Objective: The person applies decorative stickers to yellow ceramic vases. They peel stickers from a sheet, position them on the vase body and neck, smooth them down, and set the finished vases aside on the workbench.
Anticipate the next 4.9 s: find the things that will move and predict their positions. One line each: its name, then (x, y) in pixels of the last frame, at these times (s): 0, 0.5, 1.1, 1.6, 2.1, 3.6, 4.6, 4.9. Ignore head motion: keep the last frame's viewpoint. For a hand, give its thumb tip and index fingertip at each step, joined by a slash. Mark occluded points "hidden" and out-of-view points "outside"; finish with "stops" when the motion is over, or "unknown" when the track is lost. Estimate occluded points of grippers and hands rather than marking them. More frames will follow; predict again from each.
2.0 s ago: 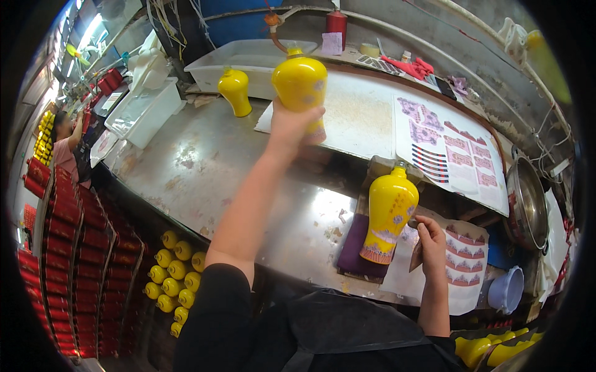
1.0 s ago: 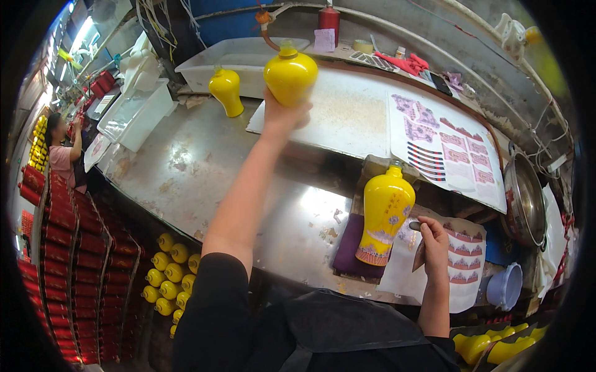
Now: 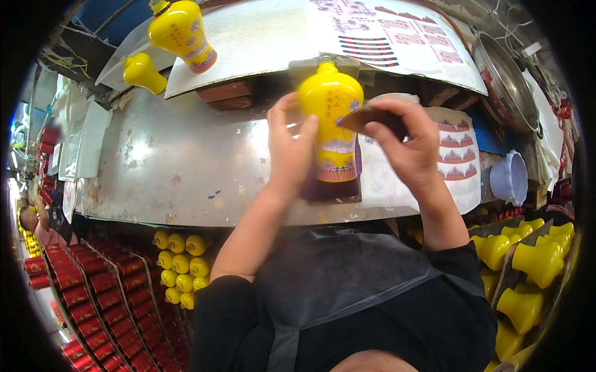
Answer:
flat brown scraper: (368, 121) (364, 75) hidden hidden (357, 97) (356, 70) (360, 128) (341, 153)
left hand: (306, 114)/(295, 95) (304, 124)/(294, 99) (283, 119)/(299, 103) (287, 122)/(293, 102) (295, 94)/(308, 83) (346, 127)/(287, 88) (306, 84)/(313, 73) (301, 88)/(292, 67)
right hand: (369, 126)/(372, 103) (365, 79)/(355, 62) (330, 184)/(314, 165) (350, 160)/(330, 157) (375, 114)/(367, 95) (361, 68)/(354, 53) (370, 135)/(366, 120) (358, 156)/(357, 152)

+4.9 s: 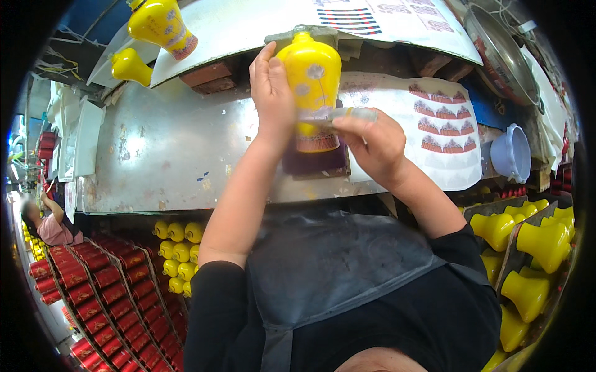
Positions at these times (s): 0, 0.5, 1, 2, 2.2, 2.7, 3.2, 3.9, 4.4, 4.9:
flat brown scraper: (321, 123) (341, 63) (364, 85) (382, 104) (384, 101) (388, 81) (410, 71) (361, 92) (366, 99) (371, 106)
narrow dark patterned sticker strip: (352, 32) (352, 32) (352, 32) (358, 36) (364, 38) (354, 35) (328, 23) (307, 41) stops
left hand: (278, 62)/(270, 43) (326, 96)/(267, 62) (323, 92)/(269, 64) (315, 91)/(276, 55) (280, 76)/(285, 65) (302, 88)/(273, 73) (308, 67)/(279, 31) (293, 49)/(293, 53) (288, 50)/(287, 54) (286, 56)/(285, 54)
right hand: (341, 126)/(338, 120) (348, 63)/(357, 50) (373, 70)/(369, 62) (381, 62)/(382, 48) (380, 54)/(380, 58) (384, 41)/(378, 46) (352, 20)/(352, 34) (334, 45)/(336, 53) (332, 47)/(335, 51) (335, 54)/(337, 55)

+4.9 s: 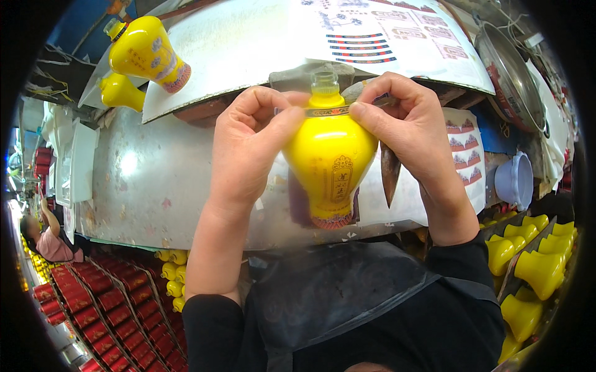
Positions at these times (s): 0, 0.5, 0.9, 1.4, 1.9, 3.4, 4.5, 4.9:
yellow decorated ceramic vase: (330, 156) (330, 154) (332, 152) (337, 152) (337, 157) (337, 165) (337, 174) (336, 179)
flat brown scraper: (390, 173) (391, 171) (391, 169) (397, 160) (396, 167) (409, 172) (412, 185) (410, 192)
narrow dark patterned sticker strip: (327, 112) (327, 110) (333, 107) (340, 111) (338, 116) (339, 124) (340, 147) (340, 157)
left hand: (297, 109)/(295, 105) (281, 95)/(305, 103) (312, 103)/(312, 103) (321, 106)/(319, 108) (316, 112)/(316, 110) (319, 120)/(316, 108) (314, 127)/(325, 99) (317, 118)/(330, 96)
right hand: (355, 110)/(355, 106) (352, 108)/(354, 106) (352, 105)/(354, 104) (351, 86)/(356, 95) (345, 101)/(352, 97) (356, 121)/(346, 96) (364, 144)/(349, 119) (365, 154)/(350, 125)

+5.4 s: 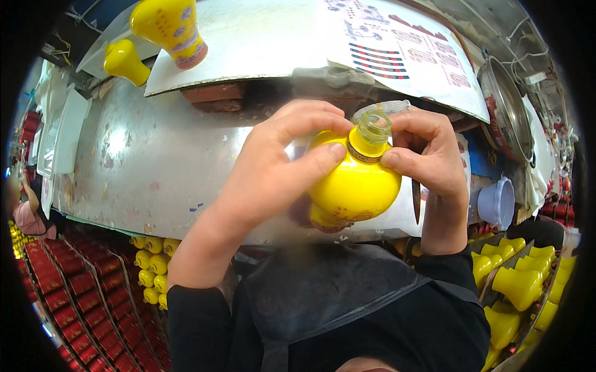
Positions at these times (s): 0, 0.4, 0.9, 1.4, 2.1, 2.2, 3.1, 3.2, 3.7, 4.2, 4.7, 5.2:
yellow decorated ceramic vase: (354, 179) (347, 185) (356, 181) (364, 195) (344, 173) (343, 171) (327, 165) stops
flat brown scraper: (416, 199) (411, 202) (413, 206) (409, 220) (402, 208) (399, 198) (388, 167) (389, 166) (384, 165) (379, 169) (380, 172) (382, 175)
narrow dark patterned sticker strip: (363, 157) (349, 165) (375, 141) (378, 165) (330, 143) (330, 141) (310, 132) (312, 132) (312, 126) (308, 124) (307, 131) (311, 130)
left hand: (328, 153)/(344, 132) (328, 163)/(351, 130) (359, 147)/(354, 112) (369, 177)/(367, 149) (309, 132)/(312, 101) (308, 139)/(311, 98) (305, 139)/(297, 92) (305, 138)/(297, 92) (308, 132)/(294, 91) (302, 129)/(286, 95) (297, 142)/(285, 89) (299, 139)/(288, 100)
right hand: (381, 160)/(369, 131) (367, 168)/(378, 144) (374, 150)/(378, 138) (384, 158)/(385, 153) (365, 143)/(356, 124) (356, 133)/(349, 118) (322, 125)/(326, 113) (323, 123)/(326, 115) (320, 118)/(322, 113) (319, 116)/(316, 116) (322, 118)/(318, 116) (325, 118)/(320, 118)

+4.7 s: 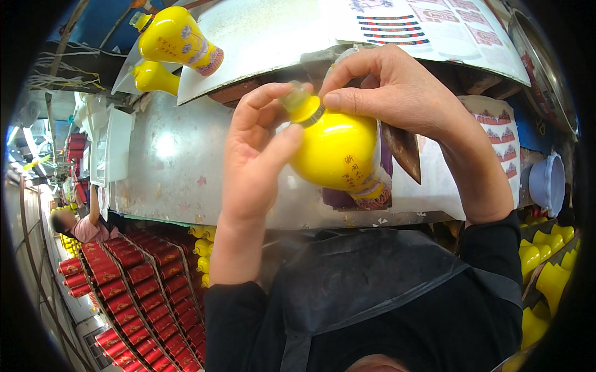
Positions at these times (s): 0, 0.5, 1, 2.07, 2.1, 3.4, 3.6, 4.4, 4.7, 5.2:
yellow decorated ceramic vase: (337, 149) (339, 149) (340, 148) (342, 146) (342, 145) (342, 194) (285, 199) (254, 204) (256, 209) (250, 205)
flat brown scraper: (402, 151) (404, 154) (405, 159) (416, 148) (416, 147) (416, 246) (398, 241) (336, 224) (320, 202) (329, 253)
narrow dark patterned sticker strip: (315, 116) (319, 115) (314, 116) (329, 111) (328, 110) (331, 172) (273, 192) (245, 194) hidden hidden
left hand: (303, 130)/(283, 80) (307, 126)/(289, 90) (304, 123)/(294, 83) (310, 116)/(302, 77) (310, 115)/(302, 76) (314, 164)/(301, 148) (255, 181)/(241, 174) (242, 195)/(229, 191) (249, 196)/(235, 195) (243, 193)/(229, 195)
right hand: (327, 101)/(329, 99) (330, 100)/(331, 100) (335, 109)/(340, 96) (348, 84)/(348, 79) (351, 80)/(348, 74) (379, 179)/(352, 157) (327, 214)/(294, 217) (252, 180)/(243, 156) (231, 179)/(228, 165) (269, 204)/(256, 184)

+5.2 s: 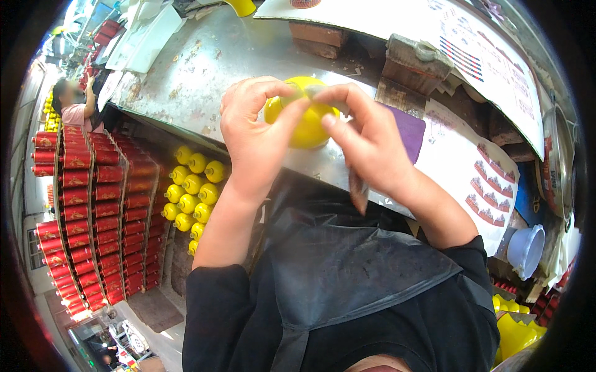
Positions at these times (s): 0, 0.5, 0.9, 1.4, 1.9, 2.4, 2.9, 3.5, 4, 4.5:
yellow decorated ceramic vase: (302, 113) (306, 116) (311, 130) (317, 131) (341, 138) (199, 222) (224, 211) (241, 182) (234, 182) (234, 182)
flat brown scraper: (358, 191) (372, 173) (383, 159) (365, 194) (388, 186) (335, 151) (337, 149) (371, 161) (384, 155) (450, 181)
left hand: (299, 101)/(289, 93) (293, 107)/(283, 93) (310, 119)/(300, 105) (312, 101)/(302, 98) (327, 126)/(318, 119) (192, 219)/(191, 220) (223, 210)/(222, 213) (241, 185)/(240, 186) (182, 149)/(182, 148) (236, 1)/outside
right hand: (327, 117)/(321, 96) (323, 153)/(310, 139) (327, 96)/(309, 82) (342, 139)/(333, 112) (351, 123)/(341, 94) (273, 89)/(270, 101) (295, 103)/(300, 119) (345, 114)/(342, 127) (364, 104)/(350, 133) (435, 139)/(420, 155)

